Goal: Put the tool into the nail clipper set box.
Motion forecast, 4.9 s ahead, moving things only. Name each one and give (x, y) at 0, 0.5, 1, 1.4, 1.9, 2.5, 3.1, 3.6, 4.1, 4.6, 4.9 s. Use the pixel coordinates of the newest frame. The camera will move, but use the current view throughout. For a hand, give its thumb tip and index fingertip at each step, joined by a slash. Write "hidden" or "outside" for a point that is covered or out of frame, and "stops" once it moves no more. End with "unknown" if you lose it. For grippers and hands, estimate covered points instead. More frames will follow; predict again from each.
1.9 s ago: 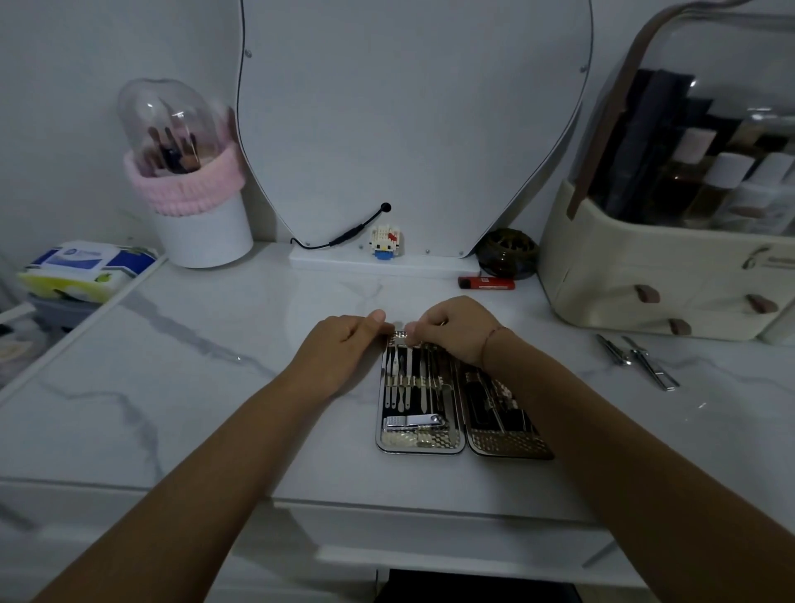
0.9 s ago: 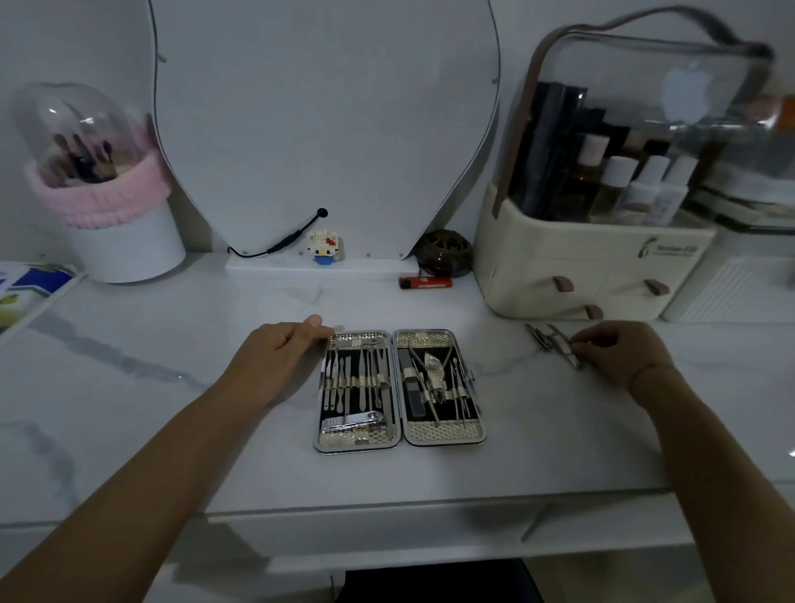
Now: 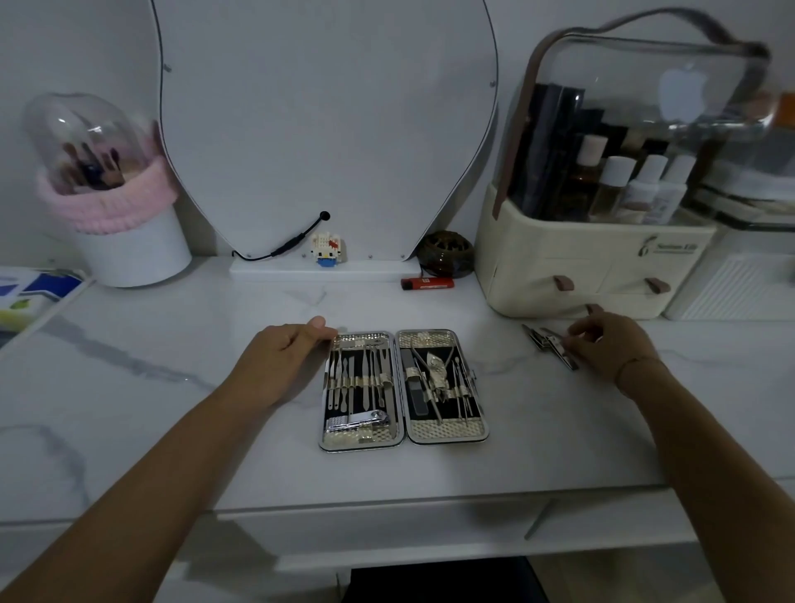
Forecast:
thin metal manicure tool: (562, 338) (577, 344) (513, 320) (368, 338) (359, 358) (364, 372) (368, 377) hidden hidden hidden hidden
silver nail clipper: (564, 354) (564, 354) (564, 354) (564, 354) (564, 354) (564, 354) (531, 337) (395, 352) (377, 363) (380, 379) (384, 377)
left hand: (321, 317)/(341, 333) (320, 317)/(339, 333) (320, 316)/(339, 330) (322, 315)/(341, 328) (320, 314)/(339, 327) (319, 315)/(340, 327) (320, 316)/(340, 330) (391, 334)/(404, 339) (361, 346)/(368, 356) (369, 370)/(378, 372) (373, 381)/(377, 373)
right hand: (564, 338)/(569, 333) (577, 340)/(584, 352) (510, 316)/(510, 297) (367, 326)/(366, 309) (358, 322)/(355, 329) (370, 325)/(357, 325) (520, 330)/(533, 331) (400, 359)/(403, 359) (390, 361)/(398, 355) (400, 360)/(399, 359) (408, 358)/(389, 364)

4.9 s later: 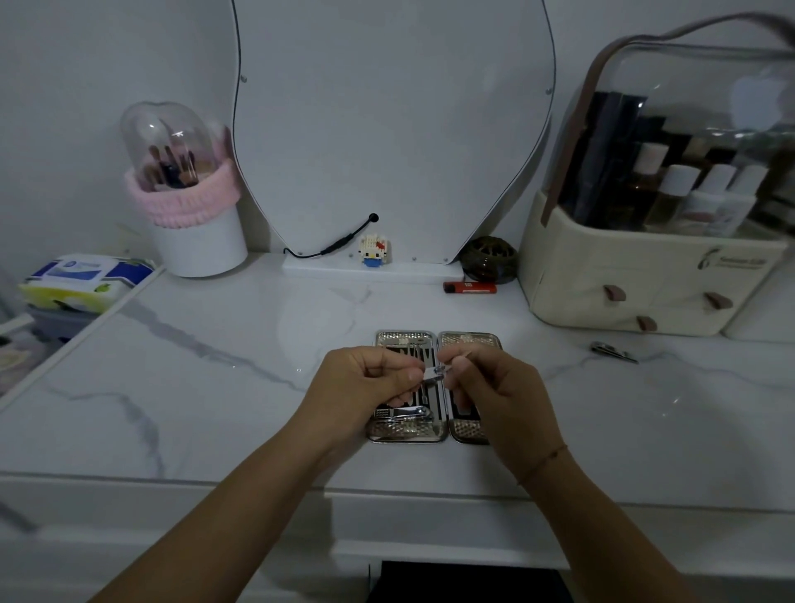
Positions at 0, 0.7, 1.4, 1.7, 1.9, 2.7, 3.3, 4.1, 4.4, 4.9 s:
silver nail clipper: (434, 373) (453, 424) (448, 420) (413, 427) (411, 426) (391, 424) (402, 428) stops
silver nail clipper: (612, 353) (612, 353) (612, 353) (612, 353) (612, 353) (612, 353) (617, 353) (469, 296) (460, 304) (474, 301)
left hand: (420, 377)/(424, 369) (402, 430)/(407, 391) (407, 445)/(410, 385) (409, 442)/(412, 386) (408, 441)/(410, 384) (405, 444)/(408, 386) (417, 399)/(417, 361) (469, 304)/(475, 294) (460, 318)/(464, 308) (464, 319)/(465, 316)
right hand: (455, 357)/(437, 361) (488, 409)/(477, 414) (479, 403)/(470, 405) (437, 418)/(428, 424) (445, 421)/(433, 405) (400, 406)/(381, 401) (584, 352)/(584, 340) (467, 309)/(470, 304) (462, 313)/(464, 314) (477, 304)/(476, 291)

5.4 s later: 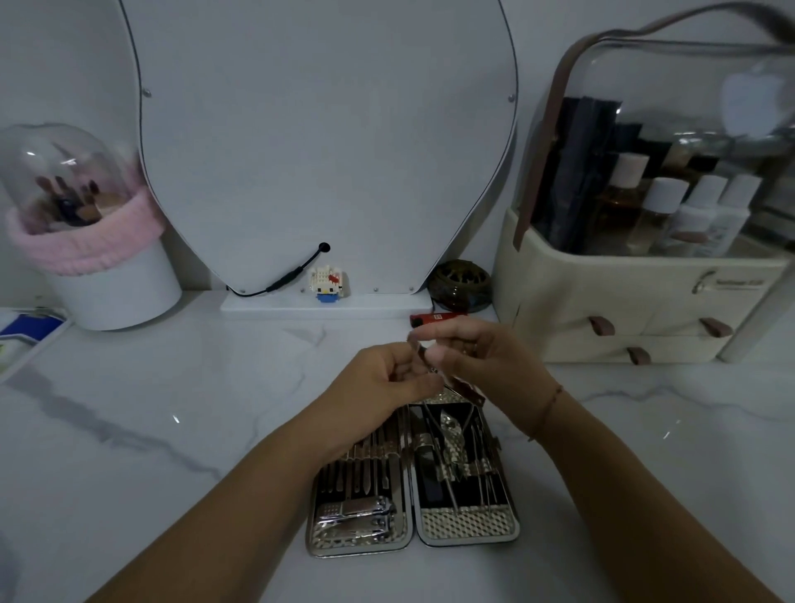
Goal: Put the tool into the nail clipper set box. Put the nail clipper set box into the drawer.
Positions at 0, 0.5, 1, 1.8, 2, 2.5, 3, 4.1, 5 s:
gold manicure set case: (410, 463) (410, 461) (409, 461) (410, 459) (410, 460) (410, 460) (409, 458) (432, 457) (419, 445)
silver nail clipper: (429, 356) (467, 375) (468, 379) (449, 391) (440, 393) (427, 391) (439, 394) hidden hidden
left hand: (440, 376)/(446, 370) (424, 373)/(432, 362) (428, 382)/(433, 393) (399, 360)/(408, 374) (400, 361)/(408, 378) (399, 355)/(410, 373) (328, 380)/(333, 383) (452, 516)/(429, 417) (391, 454)/(393, 406)
right hand: (424, 348)/(414, 333) (491, 329)/(481, 347) (494, 338)/(482, 358) (478, 368)/(461, 361) (458, 373)/(445, 368) (422, 391)/(432, 385) (466, 396)/(456, 378) (478, 427)/(484, 372) (432, 452)/(443, 382)

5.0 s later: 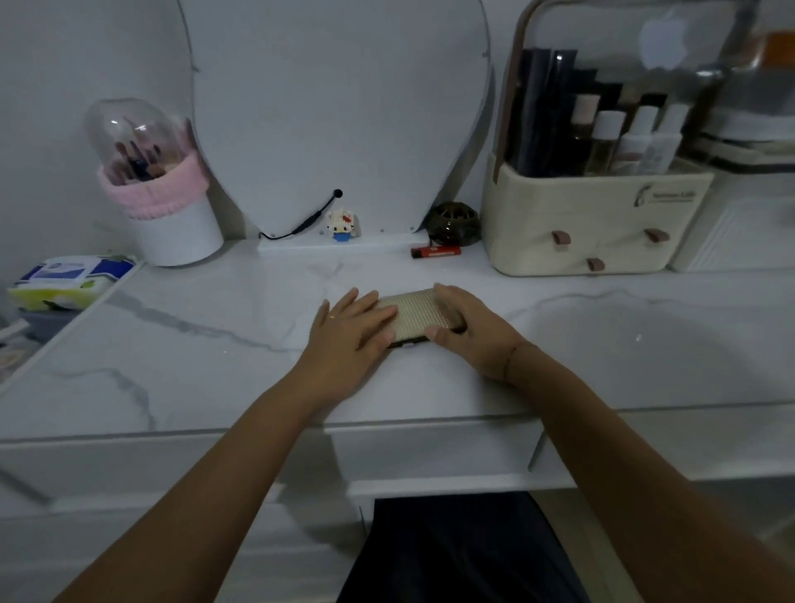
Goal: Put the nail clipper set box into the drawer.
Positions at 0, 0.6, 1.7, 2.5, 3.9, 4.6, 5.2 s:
gold manicure set case: (414, 317) (410, 332) (410, 332) (398, 321) outside outside hidden
white vanity drawer: (708, 443) outside outside outside outside outside outside
left hand: (395, 328)/(397, 301) (604, 419)/(592, 361) outside/(745, 602) (369, 324)/(352, 315) outside outside (645, 465)/(650, 399)
right hand: (425, 327)/(434, 283) (663, 444)/(643, 449) outside (430, 304)/(457, 288) outside outside (765, 445)/(792, 372)

